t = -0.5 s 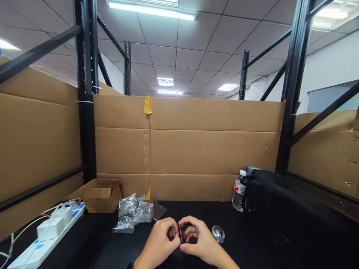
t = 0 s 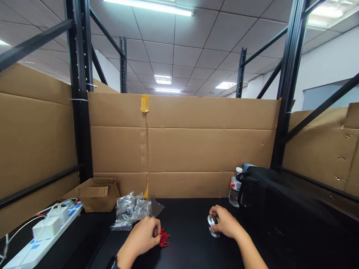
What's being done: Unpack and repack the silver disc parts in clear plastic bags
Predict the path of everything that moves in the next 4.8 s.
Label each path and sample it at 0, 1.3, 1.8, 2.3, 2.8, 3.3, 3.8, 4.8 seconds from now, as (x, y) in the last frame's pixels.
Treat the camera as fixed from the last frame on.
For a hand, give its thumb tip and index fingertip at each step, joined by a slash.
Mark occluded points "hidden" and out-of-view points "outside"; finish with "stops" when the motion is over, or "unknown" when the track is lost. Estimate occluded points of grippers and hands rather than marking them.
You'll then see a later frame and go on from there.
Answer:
right hand: (215, 231)/(212, 218) (211, 240)/(205, 219) (210, 240)/(205, 219) (210, 235)/(208, 218) (210, 235)/(208, 218) (210, 234)/(208, 219) (212, 233)/(207, 218) (210, 227)/(209, 211)

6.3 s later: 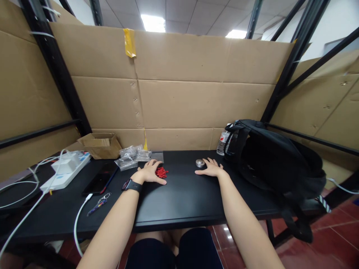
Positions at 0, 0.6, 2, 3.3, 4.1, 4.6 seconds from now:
silver metal disc: (200, 162) (200, 162) (199, 162) (171, 159) (173, 159) (177, 166)
small red pin: hidden hidden hidden (167, 158) (171, 159) (177, 164)
left hand: (164, 184)/(163, 164) (165, 183)/(164, 164) (167, 171)/(167, 173) (170, 159)/(170, 159) (172, 159)/(172, 160) (176, 168)/(176, 164)

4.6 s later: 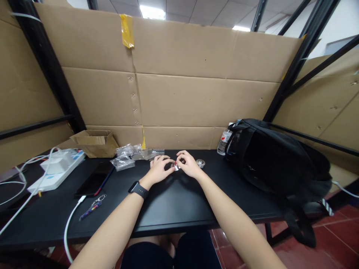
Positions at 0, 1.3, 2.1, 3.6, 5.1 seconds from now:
silver metal disc: (176, 167) (184, 169) hidden hidden (185, 170)
silver metal disc: (200, 163) (200, 163) (174, 159) (175, 167) (176, 167)
small clear plastic bag: (158, 152) (158, 152) (158, 152) (158, 152) (173, 155)
small red pin: (176, 164) (183, 167) hidden hidden (186, 168)
small red pin: hidden (164, 164) (167, 159) (175, 165) hidden
left hand: (175, 169)/(175, 164) (164, 164)/(162, 165) (168, 159)/(168, 159) (174, 168)/(177, 166) (174, 166)/(177, 168)
right hand: (177, 162)/(177, 165) (201, 168)/(198, 159) (173, 167)/(175, 154) (178, 165)/(178, 166) (190, 168)/(187, 169)

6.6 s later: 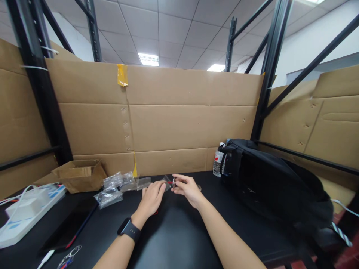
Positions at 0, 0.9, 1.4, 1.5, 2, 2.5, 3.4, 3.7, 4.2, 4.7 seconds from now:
silver metal disc: (173, 182) (181, 194) (177, 196) (177, 195) (173, 196) hidden hidden hidden hidden hidden
small clear plastic bag: (166, 183) (168, 191) (168, 194) (167, 193) (168, 193) (167, 199) (168, 192) stops
small red pin: (171, 182) (181, 191) (179, 193) (178, 191) hidden hidden hidden hidden hidden hidden
left hand: (165, 185)/(167, 183) (169, 209)/(176, 203) (169, 212)/(177, 208) (169, 213)/(177, 208) (169, 214)/(177, 209) (154, 202)/(165, 195) (161, 193)/(163, 187) (166, 196)/(166, 196) (163, 192)/(161, 196) (152, 187)/(151, 189)
right hand: (174, 181)/(173, 175) (180, 202)/(179, 193) (177, 204)/(178, 196) (177, 203)/(177, 196) (174, 193)/(176, 189) (179, 193)/(176, 190) (175, 190)/(171, 185) (174, 199)/(170, 192) (173, 187)/(175, 193) (174, 195)/(170, 193)

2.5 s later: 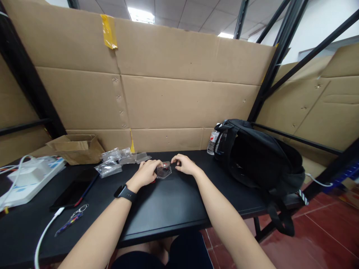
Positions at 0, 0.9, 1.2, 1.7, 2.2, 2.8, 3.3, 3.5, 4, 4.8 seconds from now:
silver metal disc: hidden (191, 163) (191, 163) (191, 163) (191, 163) (191, 163) (191, 164) (191, 164) (187, 157) (165, 162)
small clear plastic bag: (164, 170) (165, 165) (165, 166) (167, 166) (166, 165) (142, 154) stops
left hand: (152, 173)/(162, 168) (159, 167)/(160, 162) (163, 168)/(163, 169) (160, 165)/(159, 169) (150, 161)/(149, 163) (140, 163)/(143, 160) (145, 170)/(146, 173) (145, 167)/(145, 171) (160, 164)/(162, 164) (163, 162)/(164, 165)
right hand: (175, 167)/(172, 164) (172, 164)/(168, 160) (170, 172)/(167, 166) (170, 162)/(172, 167) (170, 168)/(166, 167) (147, 160)/(140, 157) (182, 164)/(179, 157) (191, 169)/(188, 161) (188, 164)/(184, 155) (165, 170)/(165, 158)

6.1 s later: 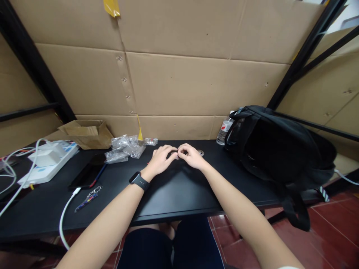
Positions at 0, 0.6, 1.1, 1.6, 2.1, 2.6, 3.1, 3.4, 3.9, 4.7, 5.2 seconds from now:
silver metal disc: (178, 155) (180, 156) (180, 165) stops
silver metal disc: (200, 152) hidden hidden (199, 153) (199, 153) (196, 148) (175, 149) (173, 150) (175, 150) (174, 156) (175, 157)
small clear plastic bag: hidden (135, 144) (152, 142) (173, 149) stops
small red pin: (177, 153) (181, 155) (182, 161) (181, 163) (181, 163) (181, 163) (181, 163) (181, 163) (181, 163) hidden hidden
small red pin: hidden hidden hidden hidden hidden (163, 151) (171, 149) (172, 149) (174, 149) (175, 154) hidden
left hand: (176, 153)/(177, 151) (145, 152)/(143, 147) (149, 145)/(152, 142) (165, 158)/(164, 160) (161, 162)/(161, 163) (164, 151)/(165, 152) (171, 150)/(172, 150) (171, 150)/(171, 150) (172, 150)/(173, 151) (175, 156)/(175, 157) (172, 155)/(173, 157)
right hand: (178, 154)/(179, 156) (183, 154)/(183, 156) (182, 158)/(182, 158) (197, 154)/(197, 150) (198, 157)/(197, 151) (194, 152)/(192, 144) (176, 155)/(176, 145) (174, 157)/(176, 147) (176, 151)/(176, 151) (178, 153)/(177, 153) (184, 161)/(182, 162)

